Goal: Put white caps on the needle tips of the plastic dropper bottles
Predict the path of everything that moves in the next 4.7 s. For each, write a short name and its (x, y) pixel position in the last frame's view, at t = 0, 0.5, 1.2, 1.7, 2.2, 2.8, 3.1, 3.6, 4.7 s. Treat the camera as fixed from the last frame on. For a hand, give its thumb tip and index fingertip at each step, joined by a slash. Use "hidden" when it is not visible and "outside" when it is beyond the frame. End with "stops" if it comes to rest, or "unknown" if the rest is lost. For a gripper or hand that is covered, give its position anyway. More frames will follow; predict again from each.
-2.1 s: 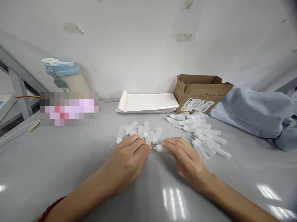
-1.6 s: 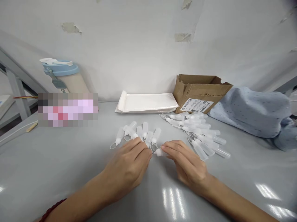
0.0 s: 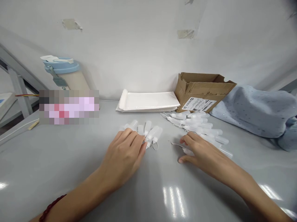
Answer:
translucent dropper bottle with white cap: (188, 151) (183, 152) (174, 157) (174, 158) (173, 160) (171, 166) (170, 166) (174, 168) (171, 169)
left hand: (143, 142)/(144, 145) (150, 150)/(153, 150) (154, 153)/(157, 154) (154, 156)/(158, 161) (156, 157)/(160, 163) (157, 163)/(160, 169) (159, 164)/(160, 173) (160, 169)/(165, 174) (161, 166)/(166, 173)
right hand: (181, 155)/(182, 147) (177, 150)/(175, 152) (169, 159)/(162, 156) (170, 159)/(161, 156) (171, 162)/(159, 159) (171, 165)/(163, 169) (170, 164)/(164, 167) (176, 156)/(166, 153) (172, 157)/(163, 154)

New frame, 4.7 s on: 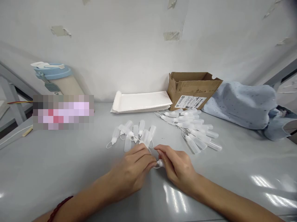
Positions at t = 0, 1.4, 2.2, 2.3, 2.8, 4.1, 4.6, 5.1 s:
translucent dropper bottle with white cap: (162, 163) (128, 127) hidden hidden hidden hidden hidden hidden
translucent dropper bottle with white cap: (192, 144) hidden (183, 142) (177, 140) (167, 145) (162, 151) stops
left hand: (153, 162)/(157, 168) (136, 136)/(135, 137) (135, 136)/(138, 138) (138, 139)/(143, 139) (144, 145)/(149, 134) (143, 141)/(146, 150) stops
right hand: (162, 153)/(154, 150) (181, 127)/(182, 130) (183, 144)/(191, 150) (177, 144)/(182, 149) (166, 149)/(167, 157) (162, 156)/(157, 155) (162, 156)/(156, 153) (161, 157)/(161, 162)

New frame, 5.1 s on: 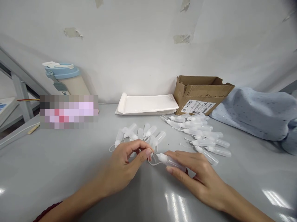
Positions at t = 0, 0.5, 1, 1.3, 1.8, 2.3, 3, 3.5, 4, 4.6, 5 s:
translucent dropper bottle with white cap: (170, 162) (170, 160) (173, 161) (173, 162) (170, 160) (168, 158) (167, 157) (166, 159) (160, 150) hidden hidden
translucent dropper bottle with white cap: (207, 156) (207, 156) (207, 156) (207, 156) (207, 156) (207, 156) (207, 156) (207, 156) (207, 156) (203, 151) (183, 156)
left hand: (150, 149)/(152, 159) (150, 148)/(154, 157) (151, 149)/(153, 161) (151, 150)/(153, 163) (152, 152)/(155, 163) (151, 154)/(153, 161) (149, 149)/(152, 160) (152, 155)/(152, 166) (142, 146)/(143, 153) (143, 156)/(140, 164) (150, 160)/(153, 162)
right hand: (169, 168)/(168, 173) (171, 167)/(164, 164) (174, 168)/(164, 158) (173, 167)/(163, 160) (173, 167)/(162, 156) (171, 165)/(162, 155) (171, 163)/(163, 154) (169, 164)/(161, 155) (167, 161)/(164, 148) (196, 150)/(211, 157) (180, 162)/(189, 166)

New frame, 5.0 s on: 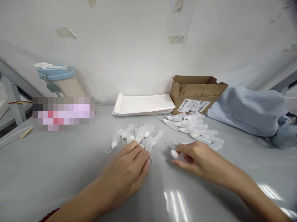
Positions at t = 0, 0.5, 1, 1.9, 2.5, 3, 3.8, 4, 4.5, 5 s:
translucent dropper bottle with white cap: (180, 155) (168, 166) (169, 172) (170, 173) (169, 173) (171, 180) (131, 122) stops
translucent dropper bottle with white cap: hidden (192, 150) (192, 150) (192, 150) (192, 150) (192, 150) (192, 150) (192, 151) (170, 161) (168, 161)
left hand: (148, 160)/(150, 161) (152, 165)/(159, 153) (149, 156)/(155, 158) (155, 161)/(158, 170) (157, 168)/(159, 173) (159, 173)/(157, 185) (136, 142)/(138, 142) (135, 143)/(138, 144) (149, 156)/(152, 153) (148, 153)/(149, 166)
right hand: (177, 160)/(186, 165) (164, 172)/(168, 176) (166, 176)/(177, 185) (167, 176)/(176, 188) (167, 178)/(181, 185) (169, 185)/(183, 190) (188, 152)/(187, 145) (192, 154)/(190, 152) (172, 163)/(169, 161) (170, 165)/(166, 161)

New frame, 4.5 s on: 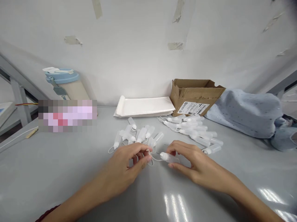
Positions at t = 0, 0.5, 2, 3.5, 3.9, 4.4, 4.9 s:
left hand: (150, 155)/(153, 153) (149, 152)/(150, 165) (152, 153)/(155, 166) (150, 156)/(157, 162) (148, 154)/(154, 155) (151, 160)/(156, 168) (153, 163)/(157, 169)
right hand: (172, 163)/(169, 161) (170, 164)/(166, 161) (169, 168)/(162, 161) (170, 164)/(164, 163) (171, 160)/(164, 157) (171, 165)/(164, 166) (171, 164)/(163, 164)

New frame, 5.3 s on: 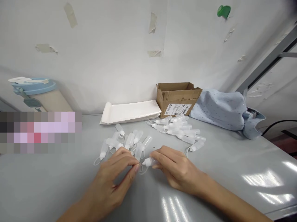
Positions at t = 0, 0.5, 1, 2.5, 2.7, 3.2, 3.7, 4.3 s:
translucent dropper bottle with white cap: hidden hidden (174, 131) (160, 159) (158, 162) (156, 166) stops
left hand: (136, 167)/(140, 173) (137, 168)/(139, 178) (120, 149)/(118, 152) (134, 164)/(141, 166) (136, 164)/(141, 171) (139, 166)/(142, 181) (139, 166)/(139, 183) (140, 166)/(138, 184)
right hand: (157, 162)/(150, 162) (156, 164)/(148, 165) (174, 134)/(171, 130) (159, 161)/(153, 162) (159, 164)/(152, 167) (156, 166)/(148, 171) (153, 166)/(147, 171) (155, 168)/(150, 174)

